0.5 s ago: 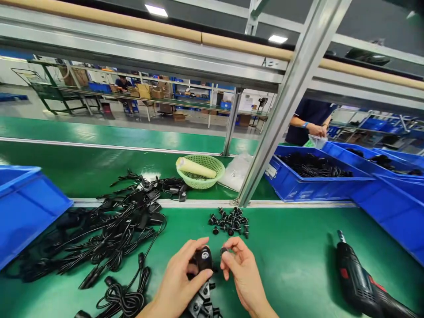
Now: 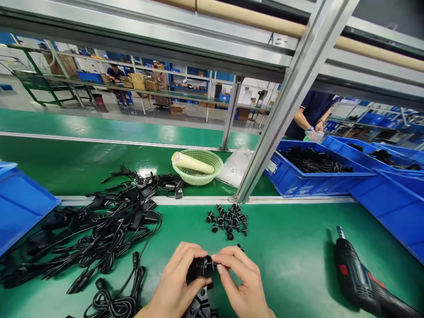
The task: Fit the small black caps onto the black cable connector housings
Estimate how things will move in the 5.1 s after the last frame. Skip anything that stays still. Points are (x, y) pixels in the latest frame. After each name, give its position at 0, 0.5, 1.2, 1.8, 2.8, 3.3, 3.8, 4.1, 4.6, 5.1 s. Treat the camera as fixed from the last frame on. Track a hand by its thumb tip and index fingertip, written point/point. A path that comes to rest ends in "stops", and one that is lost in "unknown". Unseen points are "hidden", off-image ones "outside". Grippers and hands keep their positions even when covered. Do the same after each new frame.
black connector housing with cable: (202, 267) (200, 268) (201, 269) (201, 277) (201, 277) (201, 277) (201, 277) hidden hidden hidden
small black cap: (240, 248) (240, 248) (240, 248) (240, 248) (224, 253) (216, 309) outside outside outside outside
black connector housing with cable: hidden hidden hidden hidden (97, 282) (113, 276) (128, 285) (138, 305) outside outside
left hand: (205, 272)/(207, 258) (204, 271)/(207, 260) (201, 268)/(208, 262) (214, 301)/(210, 250) (106, 256)/(115, 250) (109, 295)/(129, 251) (122, 294)/(132, 275) outside/(140, 313) outside outside
right hand: (221, 266)/(212, 261) (218, 267)/(216, 263) (216, 271)/(213, 273) (240, 252)/(237, 250) (226, 257)/(225, 250) (218, 308)/(214, 289) outside/(204, 315) outside outside outside

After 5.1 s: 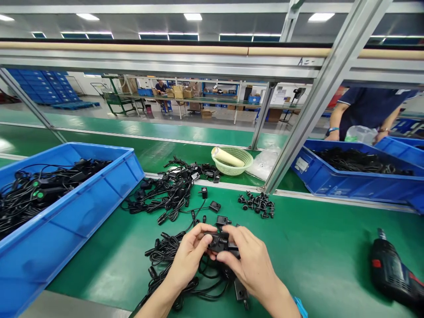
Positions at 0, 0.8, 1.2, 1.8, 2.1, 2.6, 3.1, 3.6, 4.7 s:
black connector housing with cable: (216, 242) (281, 223) (281, 235) (220, 231) (220, 231) (220, 231) hidden hidden hidden
black connector housing with cable: (215, 206) (215, 206) (215, 206) (215, 206) (215, 201) (160, 173) (175, 222) (172, 231) (222, 222)
small black cap: hidden hidden hidden hidden hidden (240, 201) (199, 220) (199, 224) (234, 222)
left hand: (214, 234)/(216, 233) (208, 275)/(214, 249) (204, 241)/(211, 236) unknown
right hand: (220, 249)/(222, 236) (280, 229)/(280, 217) (279, 244)/(279, 230) (234, 247)/(230, 238) (247, 212)/(242, 206) (239, 206)/(236, 204) (204, 220)/(199, 215) (201, 225)/(201, 225) (228, 224)/(226, 218)

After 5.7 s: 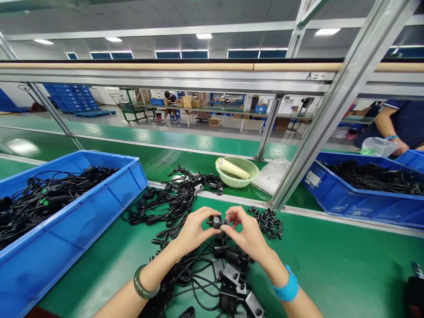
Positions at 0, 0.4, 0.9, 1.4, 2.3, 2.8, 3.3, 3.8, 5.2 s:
black connector housing with cable: (215, 222) (212, 231) (211, 233) (214, 236) (234, 235) (233, 235) (233, 235) (233, 235) hidden
small black cap: (226, 222) (219, 231) (219, 232) (222, 235) hidden hidden hidden hidden hidden
black connector housing with cable: hidden hidden hidden hidden hidden hidden hidden (191, 185) (196, 240)
small black cap: hidden hidden hidden hidden hidden hidden hidden (246, 214) (202, 241)
left hand: (220, 229)/(221, 217) (219, 239)/(223, 227) (218, 242)/(221, 226) (219, 244)/(224, 229) (207, 249)/(213, 229) (185, 179)/(187, 180) (176, 201)/(182, 195) (190, 189)/(195, 184) (197, 248)/(203, 230)
right hand: (224, 225)/(225, 218) (222, 236)/(216, 227) (223, 237)/(218, 232) (222, 232)/(227, 237) (234, 235)/(236, 234) (249, 224)/(247, 224) (257, 227)/(255, 227) (248, 217)/(244, 216) (203, 241)/(214, 247)

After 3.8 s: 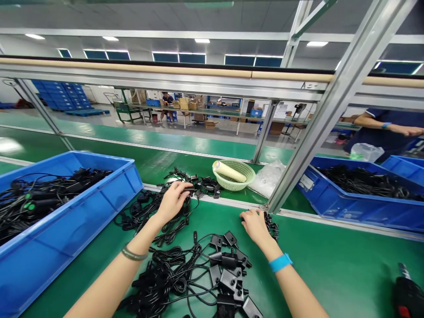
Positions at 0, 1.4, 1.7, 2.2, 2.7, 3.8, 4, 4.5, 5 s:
black connector housing with cable: (188, 188) (193, 246) (194, 244) (235, 225) (229, 236) hidden hidden hidden hidden
small black cap: (243, 217) (200, 247) (201, 245) (245, 231) hidden hidden hidden hidden hidden
black connector housing with cable: hidden hidden hidden hidden hidden (198, 227) (199, 235) (196, 242) (194, 238)
small black cap: hidden hidden hidden hidden hidden (215, 224) (209, 234) (204, 243) (203, 237)
left hand: (187, 192)/(192, 187) (195, 254)/(200, 235) (196, 252)/(201, 232) (184, 259)/(188, 248) (179, 239)/(186, 231) (203, 239)/(205, 220) (203, 252)/(204, 230) (198, 255)/(203, 237) (199, 249)/(199, 230)
right hand: (245, 221)/(241, 219) (201, 247)/(211, 253) (203, 243)/(210, 252) (233, 232)/(232, 219) (241, 236)/(239, 231) (220, 226)/(218, 223) (212, 239)/(210, 236) (206, 240)/(215, 252) (201, 240)/(204, 233)

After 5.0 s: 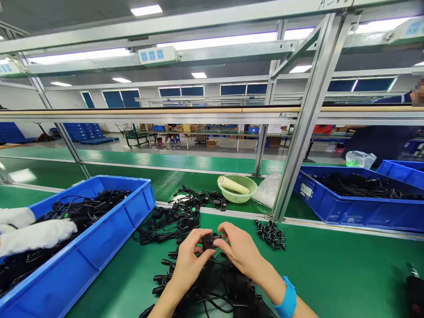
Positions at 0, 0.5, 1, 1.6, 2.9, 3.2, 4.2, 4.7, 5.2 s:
black connector housing with cable: (209, 241) (248, 233) (239, 245) hidden hidden hidden hidden hidden hidden
small black cap: (217, 239) (258, 235) hidden hidden hidden hidden hidden hidden hidden
black connector housing with cable: hidden hidden hidden (174, 199) (149, 174) (131, 182) (202, 269) (204, 278) (225, 269)
small black cap: hidden hidden hidden (265, 235) hidden (257, 254) (213, 267) (214, 273) hidden
left hand: (214, 250)/(213, 233) (188, 245)/(189, 239) (186, 229)/(189, 219) (170, 194)/(164, 195) (155, 175)/(150, 168) (140, 183)/(134, 173) (209, 280)/(210, 256) (210, 289)/(211, 266) (181, 276)/(184, 272)
right hand: (216, 241)/(217, 236) (248, 238)/(246, 229) (251, 274)/(247, 258) (269, 239)/(263, 233) unknown

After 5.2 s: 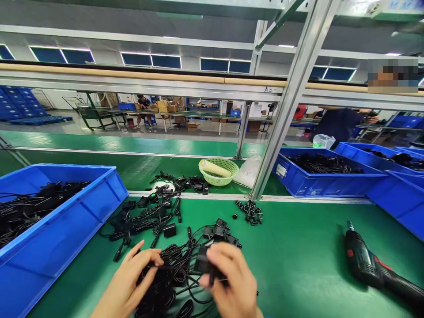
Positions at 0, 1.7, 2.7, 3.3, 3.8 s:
black connector housing with cable: (205, 261) (214, 225) hidden hidden hidden
black connector housing with cable: (170, 231) (169, 216) (173, 223) (168, 241) (168, 243)
small black cap: (235, 216) (235, 216) (202, 217) (175, 237) (176, 241)
left hand: (157, 271)/(160, 266) (174, 222)/(176, 213) (168, 220)/(180, 212) (165, 231)/(176, 231) (165, 234)/(176, 233)
right hand: (211, 265)/(212, 246) (249, 266)/(240, 263) (198, 220)/(203, 215) (181, 239)/(174, 240) (176, 243)/(174, 241)

